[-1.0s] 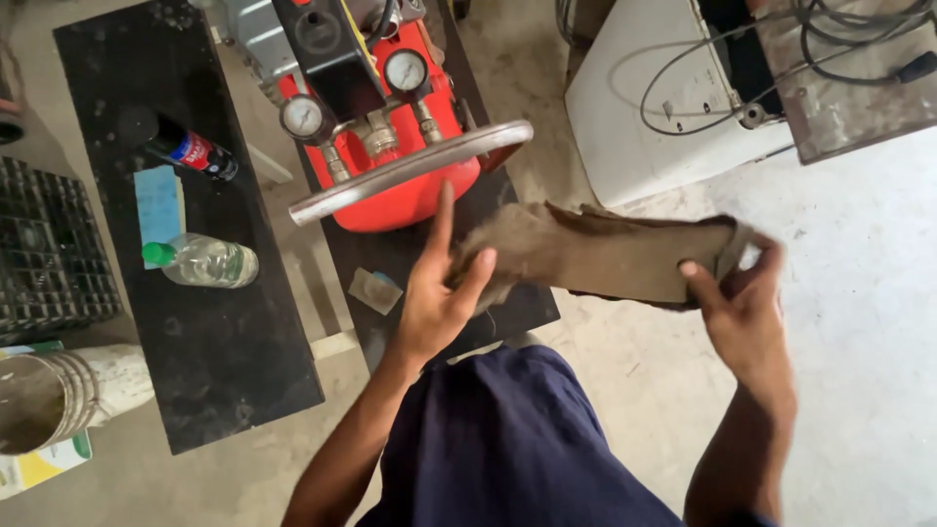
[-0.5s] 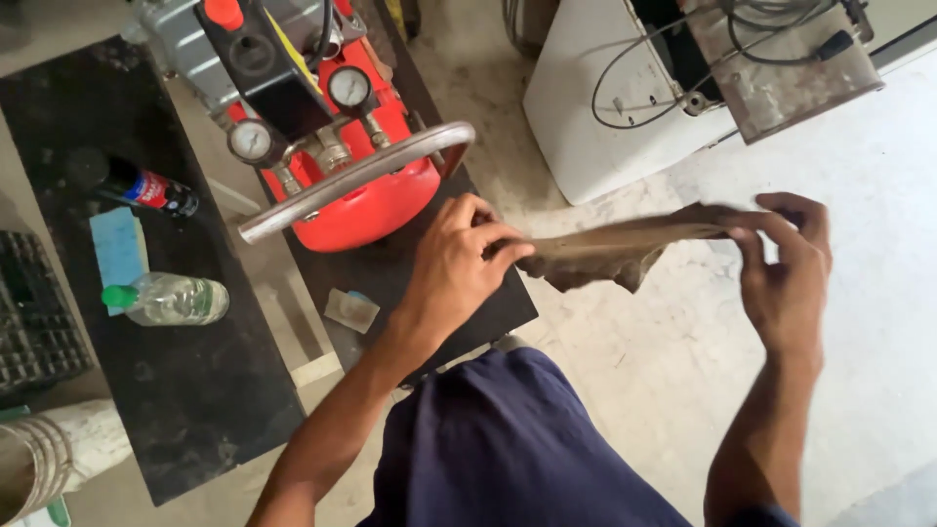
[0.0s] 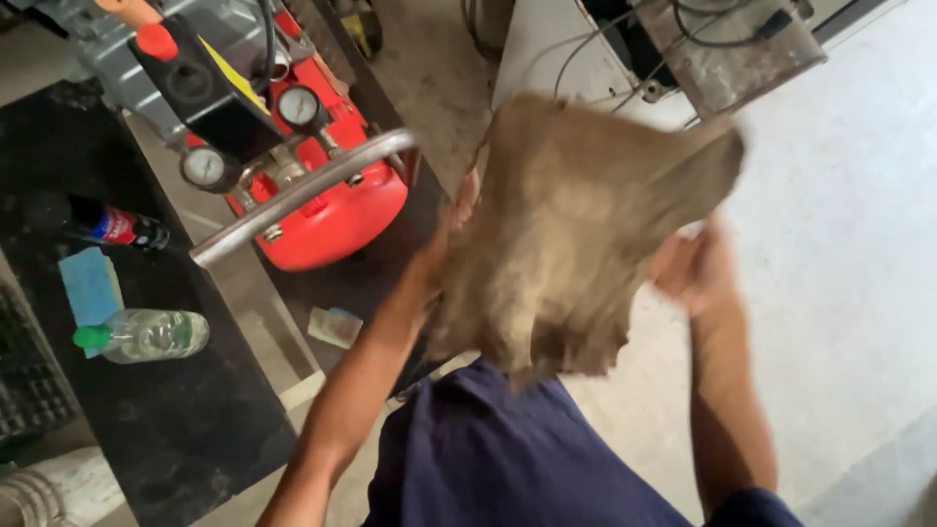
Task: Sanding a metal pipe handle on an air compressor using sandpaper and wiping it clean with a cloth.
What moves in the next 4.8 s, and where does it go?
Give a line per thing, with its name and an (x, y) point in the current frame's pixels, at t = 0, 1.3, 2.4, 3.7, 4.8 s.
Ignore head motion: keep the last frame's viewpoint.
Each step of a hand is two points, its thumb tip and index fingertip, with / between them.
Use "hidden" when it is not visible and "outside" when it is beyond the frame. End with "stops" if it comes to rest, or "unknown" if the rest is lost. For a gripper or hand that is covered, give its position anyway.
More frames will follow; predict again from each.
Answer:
brown cloth rag: (568, 227) (518, 256) (388, 192) (423, 183) (151, 306)
left hand: (467, 158)/(537, 159) (398, 295)/(404, 259) (243, 372)/(264, 347) (250, 387)/(267, 367) (197, 398)/(209, 372)
right hand: (724, 196)/(644, 204) (516, 300)/(473, 239) (293, 157)/(356, 186) (427, 76)/(415, 113) (5, 438)/(97, 368)

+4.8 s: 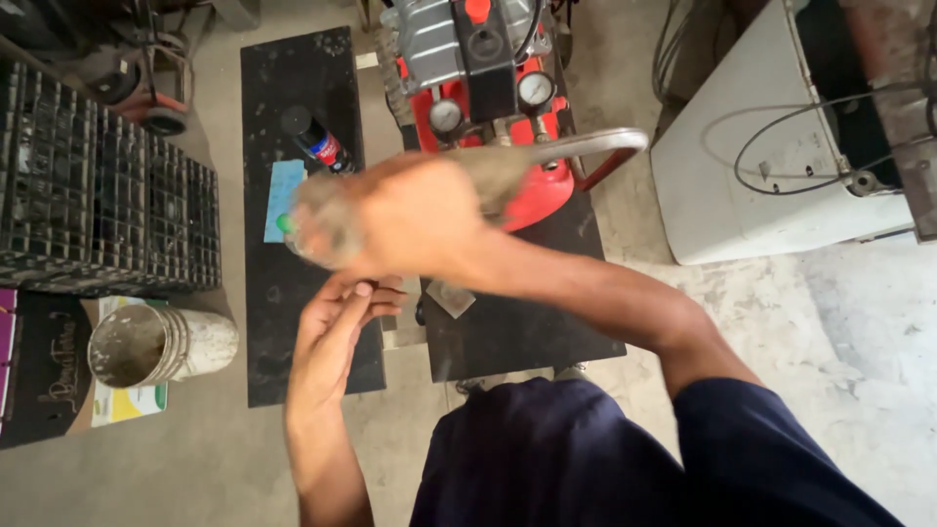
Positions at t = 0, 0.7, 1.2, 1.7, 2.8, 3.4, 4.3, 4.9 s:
brown cloth rag: (403, 190) (567, 268) (603, 248) hidden (541, 321) (551, 141) (545, 209) (578, 190)
left hand: (365, 288)/(378, 273) (365, 320)/(382, 312) (327, 301)/(343, 291) (377, 245)/(392, 240) (407, 282)/(413, 275) (430, 271)/(439, 268) (400, 300)/(408, 300) (356, 314)/(364, 313)
right hand: (293, 241)/(346, 223) (549, 315)/(527, 304) (636, 282)/(661, 208) unknown

